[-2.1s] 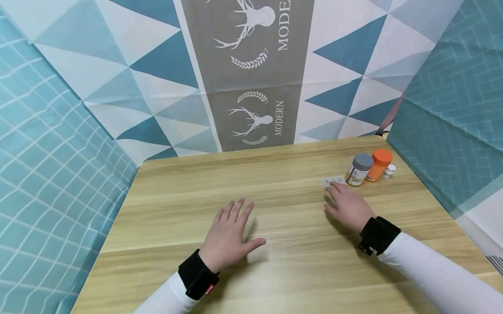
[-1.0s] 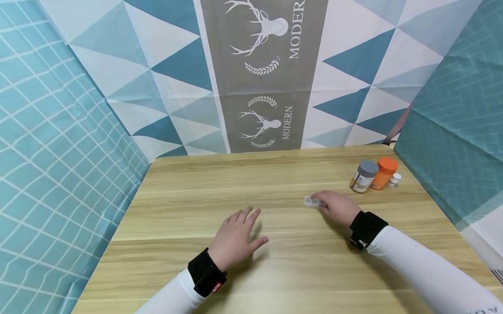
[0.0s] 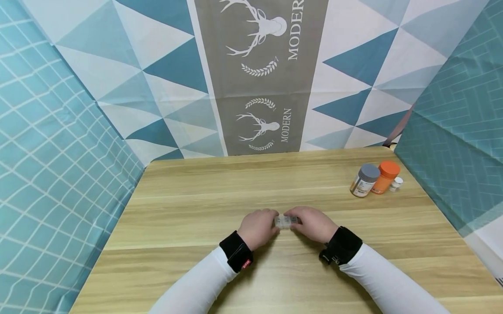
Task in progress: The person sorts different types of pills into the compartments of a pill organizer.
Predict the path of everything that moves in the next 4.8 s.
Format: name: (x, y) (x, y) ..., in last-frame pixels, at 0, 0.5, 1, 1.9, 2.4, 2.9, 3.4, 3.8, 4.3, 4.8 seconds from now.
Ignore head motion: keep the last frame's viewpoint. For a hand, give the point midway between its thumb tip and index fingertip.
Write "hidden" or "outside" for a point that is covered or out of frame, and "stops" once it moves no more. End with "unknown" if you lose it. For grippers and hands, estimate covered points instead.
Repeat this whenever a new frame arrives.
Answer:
clear pill organizer: (286, 222) (285, 220) (285, 219) (285, 219) (285, 220) (284, 221) (274, 213) stops
gray pill bottle with white label: (363, 185) (363, 185) (363, 185) (363, 185) (363, 185) (363, 185) (363, 185) (357, 186) (355, 194) (309, 231)
gray bottle cap with orange interior: (370, 172) (370, 172) (370, 172) (370, 172) (370, 172) (370, 172) (370, 172) (363, 173) (361, 180) (315, 218)
left hand: (274, 226) (275, 224) (276, 213) (279, 220) (280, 224) (277, 221) (262, 231) (260, 232) (256, 229) (263, 229)
right hand: (284, 222) (283, 221) (283, 221) (283, 220) (284, 221) (285, 218) (353, 174) (360, 173) (355, 180) (305, 217)

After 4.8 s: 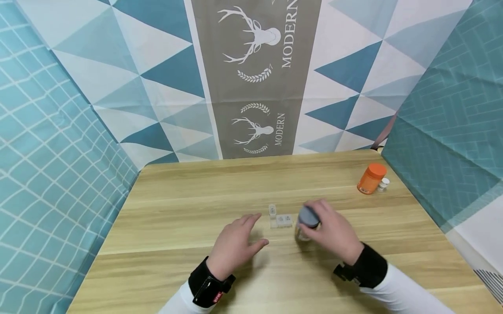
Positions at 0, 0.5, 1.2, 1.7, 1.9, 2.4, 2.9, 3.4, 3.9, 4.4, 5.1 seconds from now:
gray pill bottle with white label: (303, 230) (281, 239) (277, 236) (276, 235) (276, 236) (276, 238) stops
gray bottle cap with orange interior: (309, 217) (283, 229) (279, 226) stops
left hand: (260, 229) (278, 235) (277, 237) stops
right hand: (299, 217) (272, 232) (270, 232) (270, 232) (270, 232) (267, 227) (269, 233) (269, 231) (268, 231) (269, 234) (265, 230)

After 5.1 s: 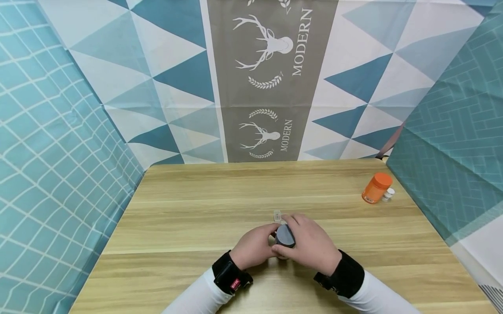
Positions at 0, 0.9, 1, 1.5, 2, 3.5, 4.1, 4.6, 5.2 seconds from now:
gray pill bottle with white label: (281, 247) (285, 242) (285, 242) (285, 242) (286, 240) (263, 219) (266, 221) stops
gray bottle cap with orange interior: (285, 235) (295, 220) (301, 217) (323, 226) (323, 231) (327, 227) stops
left hand: (282, 245) (284, 244) (285, 245) (284, 245) (286, 244) (260, 221) stops
right hand: (272, 235) (284, 221) (292, 219) (320, 233) (317, 232) (282, 226) stops

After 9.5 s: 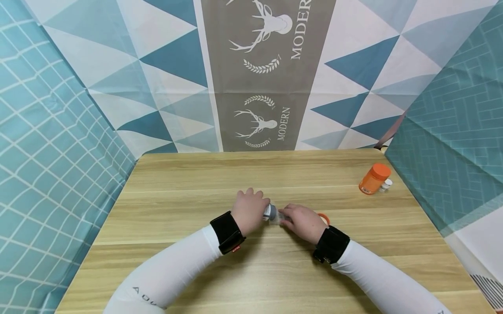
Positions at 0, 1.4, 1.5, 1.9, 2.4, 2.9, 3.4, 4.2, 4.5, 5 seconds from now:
clear pill organizer: (281, 217) (281, 218) (281, 218) (282, 218) (270, 205) stops
gray pill bottle with white label: (268, 211) (266, 211) (265, 212) (261, 214) (262, 225) (273, 228) (276, 228) (276, 232) stops
gray bottle cap with orange interior: (323, 219) (323, 219) (323, 219) (321, 220) (318, 221) (318, 224) (299, 211) (279, 220) stops
left hand: (259, 211) (258, 208) (257, 211) (255, 216) (261, 228) (272, 229) (275, 227) stops
right hand: (275, 219) (276, 219) (276, 219) (281, 213) (306, 222) (309, 227) (291, 213) (270, 222) (268, 221) (273, 222)

